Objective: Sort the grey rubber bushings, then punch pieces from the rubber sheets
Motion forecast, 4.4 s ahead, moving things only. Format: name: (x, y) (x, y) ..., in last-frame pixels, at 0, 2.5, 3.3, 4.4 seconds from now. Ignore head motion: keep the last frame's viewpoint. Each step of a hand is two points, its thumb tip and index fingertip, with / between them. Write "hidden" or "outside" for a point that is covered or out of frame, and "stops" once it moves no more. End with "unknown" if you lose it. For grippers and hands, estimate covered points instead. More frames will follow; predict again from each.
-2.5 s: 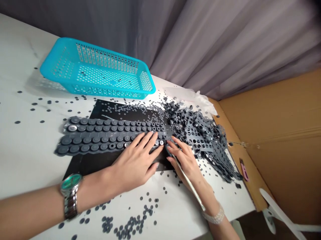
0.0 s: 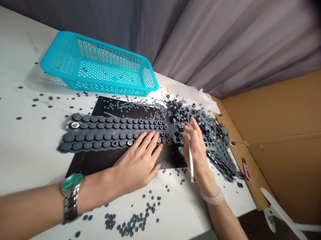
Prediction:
grey rubber sheet of bushings: (116, 132) (130, 129) (121, 133) (120, 132)
thin white stick tool: (191, 157) hidden (195, 181) (194, 158)

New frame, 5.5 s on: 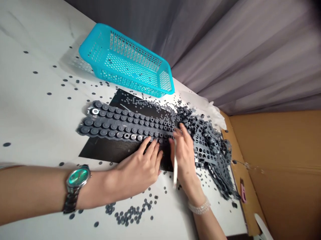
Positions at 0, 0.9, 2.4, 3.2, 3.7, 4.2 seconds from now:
thin white stick tool: (176, 163) (177, 185) (178, 174) (169, 169) (187, 185) (175, 185)
left hand: (160, 169)/(163, 151) (160, 170)/(159, 155) (158, 171)/(161, 158) (156, 171)/(163, 156) (157, 177)/(162, 160) (155, 175)/(159, 162)
right hand: (173, 140)/(170, 134) (163, 155)/(159, 148) (161, 148)/(157, 141) (165, 141)/(161, 134) (165, 154)/(159, 146) (159, 154)/(155, 147)

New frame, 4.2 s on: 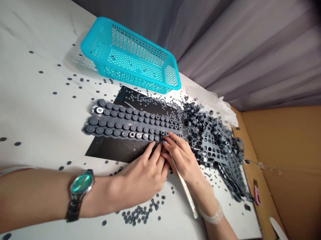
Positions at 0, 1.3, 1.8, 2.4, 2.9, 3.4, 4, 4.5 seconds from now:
grey rubber sheet of bushings: (133, 124) (144, 125) (141, 124) (141, 124) (140, 125) (142, 124) (140, 126) (139, 125)
thin white stick tool: (184, 185) (196, 168) (191, 180) (187, 180) (181, 179) (206, 158) (190, 159) (178, 155)
left hand: (162, 174)/(166, 161) (155, 156)/(168, 139) (159, 156)/(165, 140) (160, 156)/(165, 140) (159, 156)/(165, 140) (160, 159)/(167, 141) (161, 163)/(169, 144) (161, 163)/(168, 144)
right hand: (166, 153)/(162, 146) (177, 146)/(175, 139) (174, 149)/(170, 145) (172, 151)/(167, 149) (172, 149)/(165, 143) (192, 133)/(190, 130) (175, 136)/(173, 134) (173, 133)/(169, 132)

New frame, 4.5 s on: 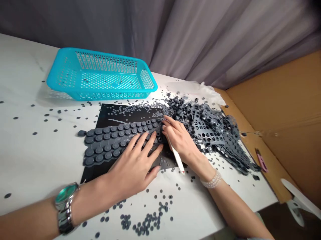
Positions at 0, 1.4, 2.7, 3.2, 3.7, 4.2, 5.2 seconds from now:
thin white stick tool: (175, 152) (177, 145) (173, 144) (186, 153) (182, 153) (176, 151) (178, 153)
right hand: (164, 133)/(160, 132) (162, 127)/(158, 126) (163, 123)/(157, 123) (165, 134)/(162, 132) (161, 136)/(158, 133) (166, 128)/(163, 126) (158, 136)/(154, 134)

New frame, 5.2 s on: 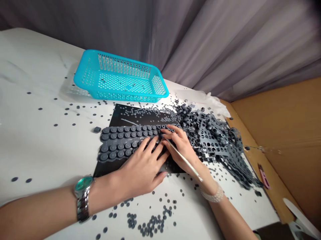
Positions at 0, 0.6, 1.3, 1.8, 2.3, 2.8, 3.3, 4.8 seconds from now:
grey rubber sheet of bushings: (140, 138) (140, 138) (140, 139) (140, 139) (141, 139) (141, 139) (140, 139) (154, 132)
thin white stick tool: (184, 159) (189, 156) (207, 163) (195, 168) (187, 174) (215, 163) (202, 175) (222, 167)
left hand: (168, 172)/(169, 151) (168, 172)/(170, 150) (165, 174)/(169, 156) (167, 174)/(168, 156) (168, 176)/(168, 156) (165, 177)/(170, 160) (167, 177)/(169, 160) (155, 167)/(166, 157)
right hand: (165, 140)/(162, 138) (178, 132)/(174, 128) (178, 143)/(175, 141) (171, 149)/(167, 148) (170, 148)/(163, 145) (186, 142)/(183, 141) (174, 156)/(169, 155) (188, 149)/(182, 146)

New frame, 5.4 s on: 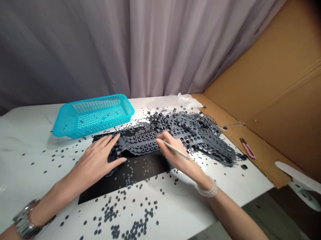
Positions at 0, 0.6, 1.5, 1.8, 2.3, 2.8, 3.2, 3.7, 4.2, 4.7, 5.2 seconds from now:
grey rubber sheet of bushings: (134, 143) (129, 143) (122, 154) stops
thin white stick tool: (177, 151) (165, 150) (164, 163) (164, 167) (160, 173) (175, 150) (167, 168) (164, 173) (155, 178) (171, 162) (158, 169)
left hand: (124, 155)/(120, 134) (113, 156)/(116, 136) (142, 176)/(141, 157) (142, 176)/(141, 156) (141, 176)/(141, 157) (142, 177)/(142, 156) (142, 179)/(143, 166) stops
right hand: (159, 139)/(158, 143) (154, 141)/(153, 147) (146, 153)/(143, 152) (146, 155)/(143, 154) (145, 155)/(141, 154) (164, 136)/(163, 130) (148, 154)/(145, 153) (144, 160)/(140, 159) (145, 156)/(140, 155) (151, 148)/(149, 146) (140, 157)/(136, 156)

